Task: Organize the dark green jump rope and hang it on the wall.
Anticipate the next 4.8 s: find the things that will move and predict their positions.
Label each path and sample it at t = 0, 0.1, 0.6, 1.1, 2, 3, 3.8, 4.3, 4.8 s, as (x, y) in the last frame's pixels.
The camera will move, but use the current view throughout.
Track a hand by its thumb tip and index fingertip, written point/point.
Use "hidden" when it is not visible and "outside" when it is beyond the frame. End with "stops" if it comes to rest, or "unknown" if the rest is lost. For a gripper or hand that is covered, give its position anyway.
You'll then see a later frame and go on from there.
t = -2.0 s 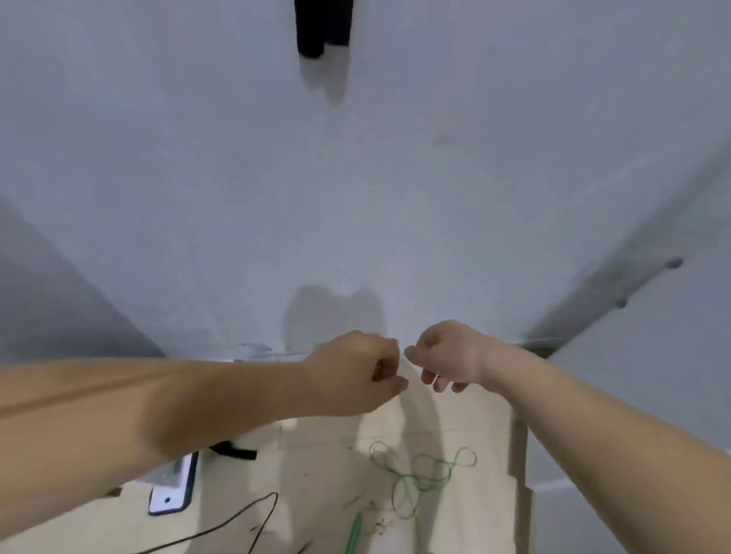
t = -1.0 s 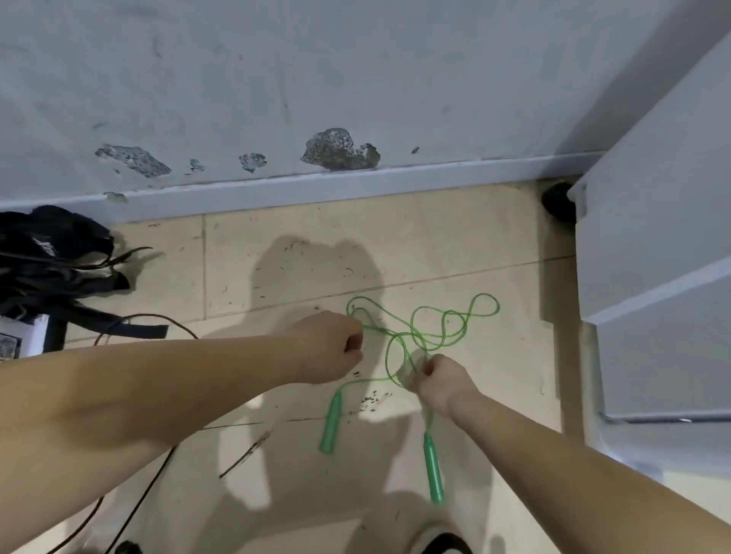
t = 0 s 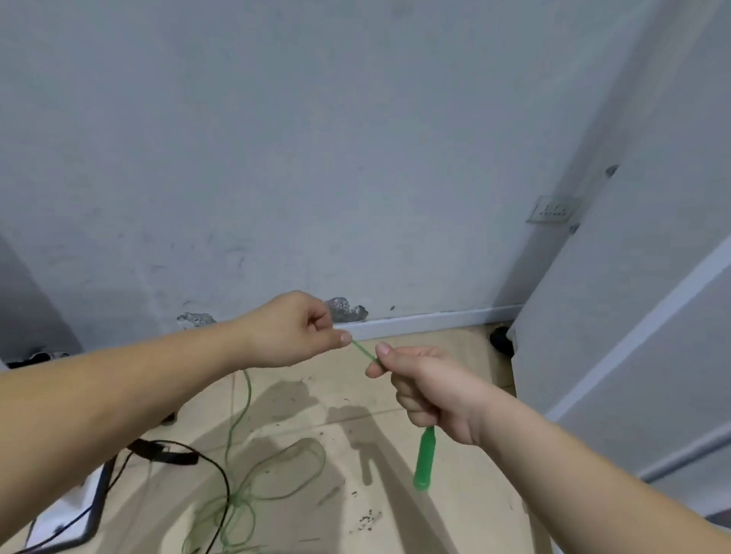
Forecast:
dark green jump rope: (363, 351) (360, 318) (405, 380) (347, 360) (372, 354) (392, 401) (375, 370) (376, 354) (368, 368)
left hand: (350, 335)/(315, 341) (346, 304)/(308, 320) (403, 410)/(370, 432) (336, 342)/(327, 373) (335, 370)/(333, 399) (380, 423)/(347, 447) (369, 386)/(357, 405) (341, 390)/(323, 424) (322, 322)/(317, 341)
right hand: (375, 347)/(373, 373) (372, 324)/(370, 348) (441, 302)/(427, 319) (372, 316)/(369, 345) (376, 318)/(373, 337) (395, 317)/(378, 343) (387, 328)/(379, 350) (380, 313)/(372, 329) (347, 329)/(341, 371)

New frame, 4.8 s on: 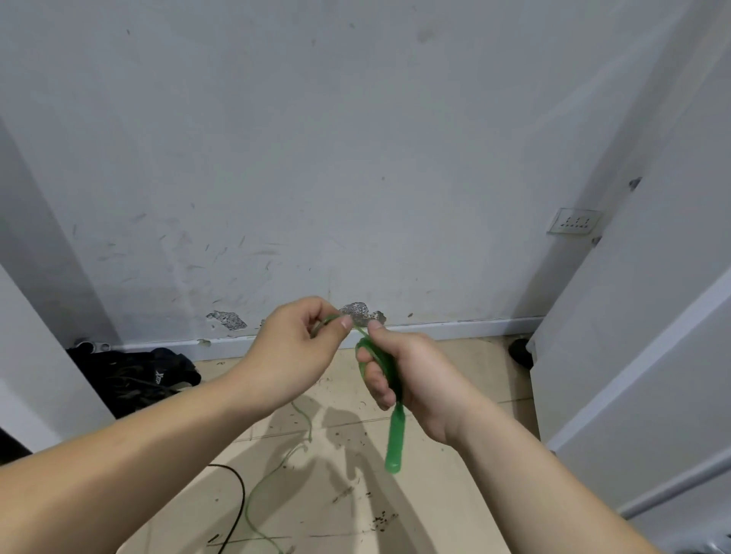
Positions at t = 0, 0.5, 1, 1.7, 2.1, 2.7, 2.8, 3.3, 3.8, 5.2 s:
dark green jump rope: (386, 368) (400, 385) (382, 365) (373, 366) (403, 368) (373, 367) (376, 359) (398, 358) (391, 357) (373, 362)
left hand: (346, 316)/(341, 333) (387, 395)/(375, 412) (356, 363)/(366, 383) (342, 328)/(342, 348) (378, 405)/(358, 427) (347, 341)/(351, 365) (353, 352)/(355, 380) (370, 375)/(374, 398) (381, 358)/(385, 389) (359, 347)/(360, 372)
right hand: (369, 323)/(363, 362) (404, 325)/(394, 343) (382, 314)/(375, 339) (363, 324)/(363, 357) (407, 318)/(391, 332) (379, 314)/(383, 347) (390, 304)/(398, 339) (400, 307)/(376, 335) (393, 296)/(410, 345) (386, 311)/(388, 362)

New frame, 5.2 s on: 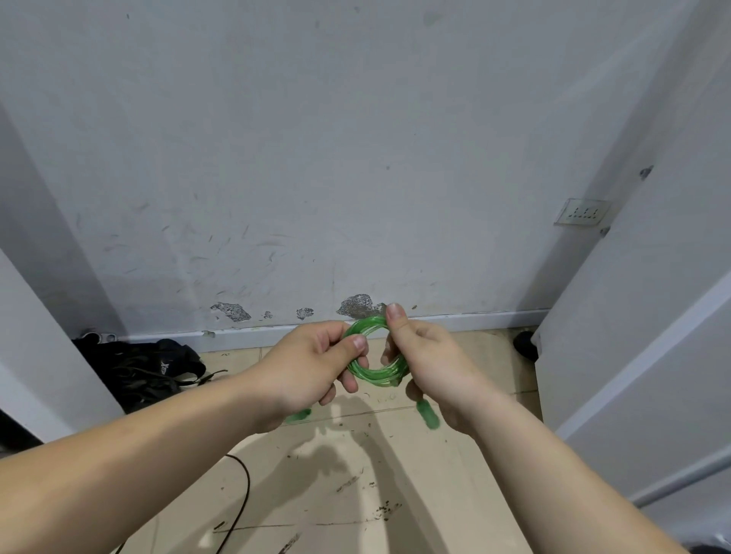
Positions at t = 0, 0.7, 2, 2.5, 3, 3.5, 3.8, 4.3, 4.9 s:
dark green jump rope: (377, 352) (387, 356) (377, 375) (381, 374) (380, 356) (366, 354) (362, 364) (344, 358) (354, 378)
left hand: (364, 336)/(364, 362) (357, 347)/(367, 372) (349, 328)/(359, 326) (371, 371)/(381, 368) (379, 363)/(388, 354) (362, 347)/(363, 346) (363, 328)/(358, 349) (334, 311)/(326, 345) (348, 334)/(346, 363)
right hand: (391, 300)/(392, 352) (399, 305)/(398, 346) (389, 326)/(381, 359) (391, 325)/(376, 347) (397, 308)/(385, 350) (384, 319)/(380, 358) (380, 331)/(382, 367) (389, 381)/(378, 391) (389, 331)/(391, 332)

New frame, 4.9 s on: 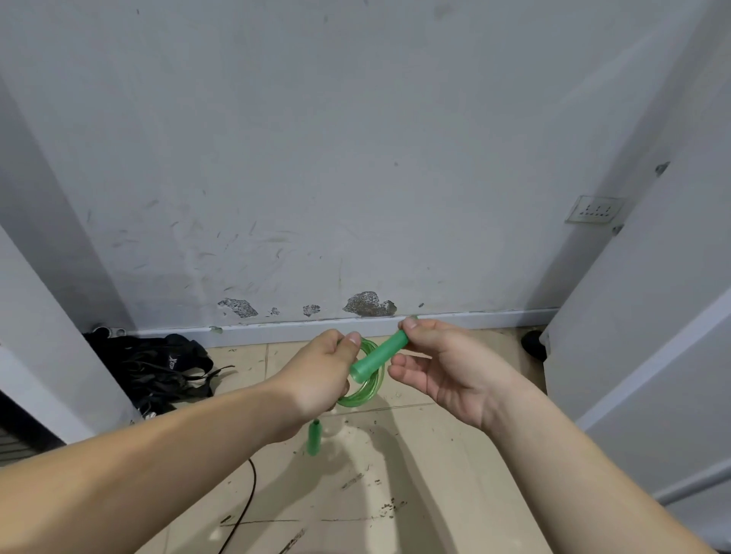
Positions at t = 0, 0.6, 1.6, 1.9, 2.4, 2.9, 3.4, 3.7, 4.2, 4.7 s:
dark green jump rope: (361, 375) (365, 373) (348, 338) (365, 337) (381, 258) outside outside outside outside outside
left hand: (355, 331)/(353, 360) (356, 323)/(360, 350) (333, 294)/(336, 320) (361, 295)/(357, 323) (381, 232)/(373, 255) outside outside outside outside outside
right hand: (397, 329)/(399, 329) (369, 349)/(386, 347) (386, 367)/(371, 382) (379, 317)/(353, 352) (390, 254)/(387, 265) outside outside outside outside outside

